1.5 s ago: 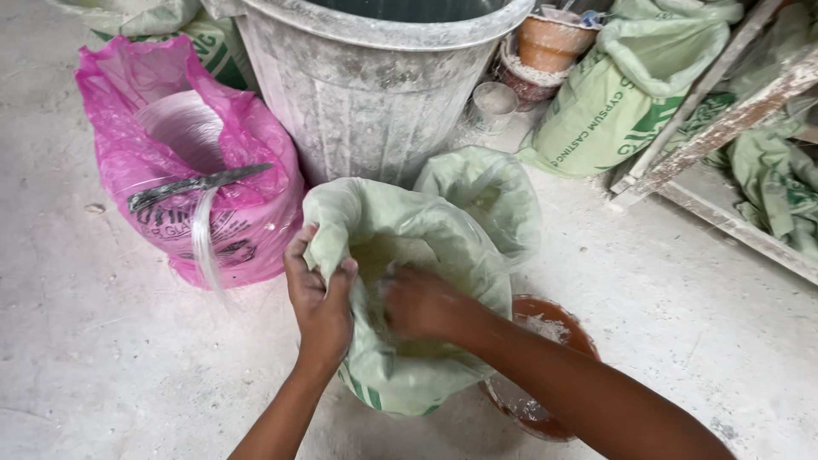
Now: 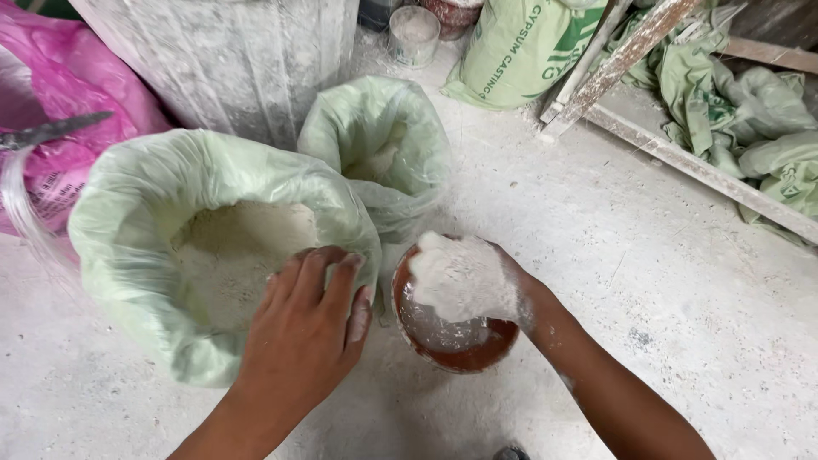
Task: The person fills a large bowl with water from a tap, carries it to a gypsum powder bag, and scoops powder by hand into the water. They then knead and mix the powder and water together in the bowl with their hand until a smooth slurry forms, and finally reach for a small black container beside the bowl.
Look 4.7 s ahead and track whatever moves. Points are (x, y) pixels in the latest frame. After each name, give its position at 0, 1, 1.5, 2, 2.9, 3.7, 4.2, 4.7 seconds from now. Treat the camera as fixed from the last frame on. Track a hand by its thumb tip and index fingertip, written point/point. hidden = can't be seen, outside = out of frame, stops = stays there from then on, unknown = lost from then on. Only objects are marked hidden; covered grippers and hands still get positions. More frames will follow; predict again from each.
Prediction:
large open green gypsum powder bag with rolled rim: (227, 256) (273, 262) (270, 265) (236, 262) (236, 262) (272, 272) (244, 270) (224, 265)
left hand: (365, 296)/(352, 260) (210, 270)/(171, 197) (210, 252)/(173, 188) (273, 243)/(241, 191) (261, 227)/(215, 189) (224, 246)/(187, 187) (200, 209)/(135, 170) (325, 244)/(297, 200)
right hand: (448, 265)/(437, 256) (247, 251)/(258, 235) (254, 302)/(254, 289) (309, 250)/(290, 231) (458, 256)/(443, 236) (258, 296)/(270, 293) (271, 231)/(249, 247) (462, 263)/(444, 259)

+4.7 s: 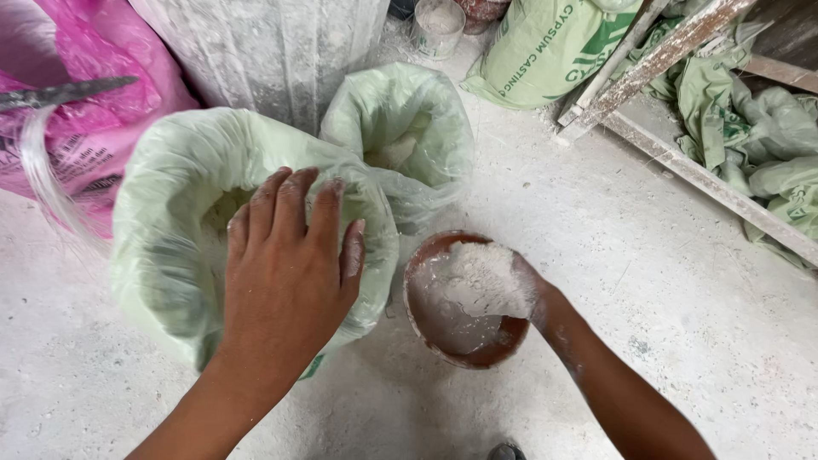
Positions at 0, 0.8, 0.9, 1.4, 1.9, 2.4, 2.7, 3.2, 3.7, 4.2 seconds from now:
large open green gypsum powder bag with rolled rim: (253, 243) (289, 244) (289, 247) (288, 250) (265, 244) (265, 244) (265, 244) (265, 244) (240, 238) (268, 241)
left hand: (354, 229)/(330, 183) (220, 215)/(192, 150) (224, 227)/(211, 158) (228, 245)/(216, 159) (270, 228)/(238, 169) (388, 323)/(396, 278) (400, 363)/(413, 324) (399, 390)/(396, 348) (364, 349)/(370, 301) (343, 405)/(334, 391)
right hand: (475, 260)/(456, 254) (300, 245)/(299, 216) (286, 233)/(297, 207) (273, 282)/(281, 276) (315, 210)/(281, 224) (486, 249)/(464, 261) (483, 280)/(474, 280) (467, 300)/(460, 287) (400, 207)/(382, 177) (264, 286)/(284, 267)

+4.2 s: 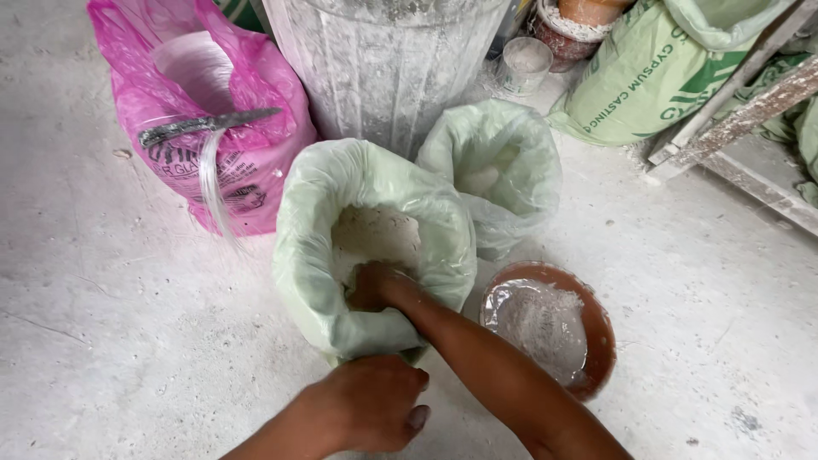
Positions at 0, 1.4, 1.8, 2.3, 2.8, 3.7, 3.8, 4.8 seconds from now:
terracotta-colored plastic mixing bowl: (547, 331) (533, 344) outside outside outside outside outside outside
large open green gypsum powder bag with rolled rim: (374, 249) (357, 254) stops
left hand: (419, 415)/(408, 401) (508, 365)/(484, 371) (614, 455)/(574, 458) outside outside outside outside outside
right hand: (346, 295)/(363, 280) (568, 314)/(564, 314) (754, 456)/(748, 453) outside outside outside outside outside

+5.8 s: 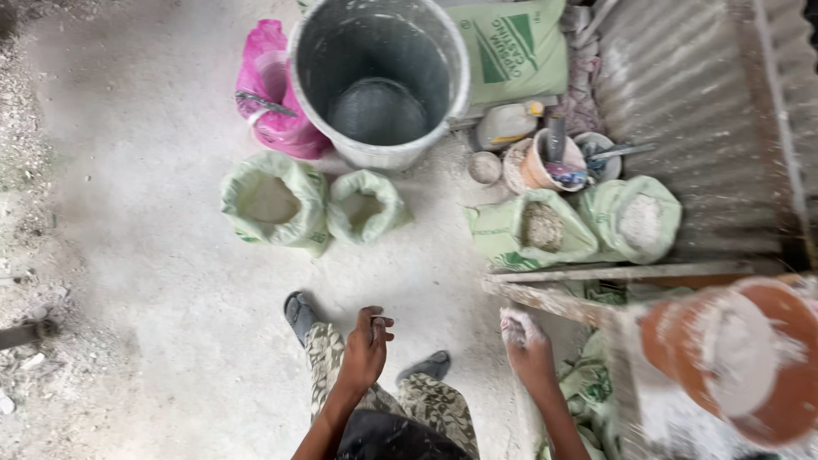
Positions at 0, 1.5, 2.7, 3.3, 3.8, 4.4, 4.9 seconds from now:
terracotta-colored plastic mixing bowl: (741, 358) (741, 358) (741, 358) (734, 354) (745, 359) (782, 367) (777, 364)
large open green gypsum powder bag with rolled rim: (275, 202) (280, 201) (350, 197) stops
left hand: (380, 318)/(381, 316) (268, 213)/(269, 241) (514, 345)/(514, 336) (657, 283)/(648, 263) (668, 274)/(660, 254) (672, 260)/(657, 249) (673, 263)/(658, 250)
right hand: (508, 327)/(508, 314) (324, 223)/(336, 219) (594, 456)/(593, 436) (733, 443)/(741, 434) (708, 335)/(698, 320) (667, 355)/(652, 348) (645, 284)/(632, 281)

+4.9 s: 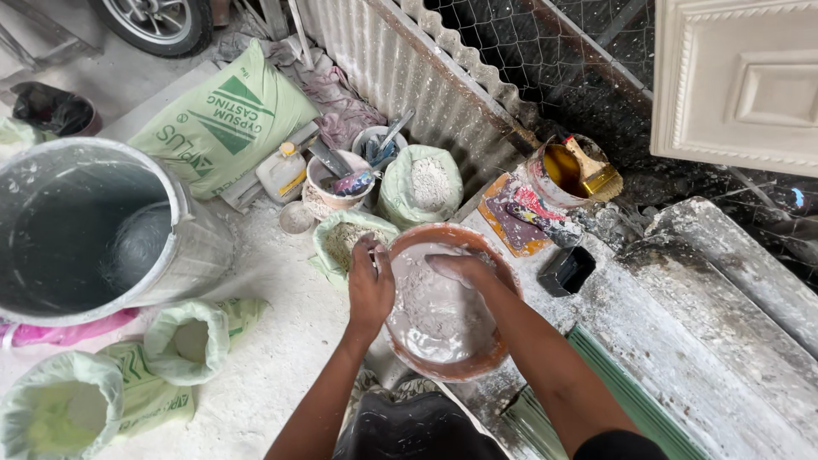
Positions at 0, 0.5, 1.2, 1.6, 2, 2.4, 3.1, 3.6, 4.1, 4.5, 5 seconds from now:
left hand: (380, 248)/(373, 239) (393, 253)/(388, 244) stops
right hand: (419, 255)/(422, 252) (426, 273)/(431, 283) (416, 328)/(435, 322) (417, 322)/(427, 312) (428, 304)/(428, 305) (438, 295)/(439, 302) (411, 287)/(424, 301) (420, 318)/(425, 318) (419, 295)/(421, 296) (421, 314)/(423, 312) (422, 296)/(424, 294)

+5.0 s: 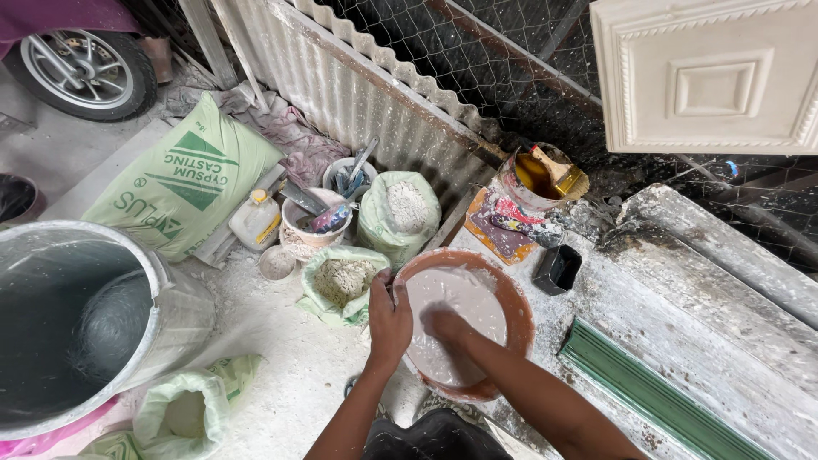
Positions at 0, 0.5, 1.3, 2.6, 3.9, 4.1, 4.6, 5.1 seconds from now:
left hand: (398, 282)/(389, 273) (394, 283)/(386, 272) (396, 284)/(387, 274) (396, 283)/(390, 274) (387, 281)/(374, 271) (380, 281)/(368, 274) stops
right hand: (423, 318)/(424, 316) (428, 327)/(428, 326) (431, 320)/(432, 320) (423, 325)/(424, 325) (438, 350)/(439, 344) (427, 338)/(427, 335) (411, 336)/(415, 332) (421, 325)/(422, 321)

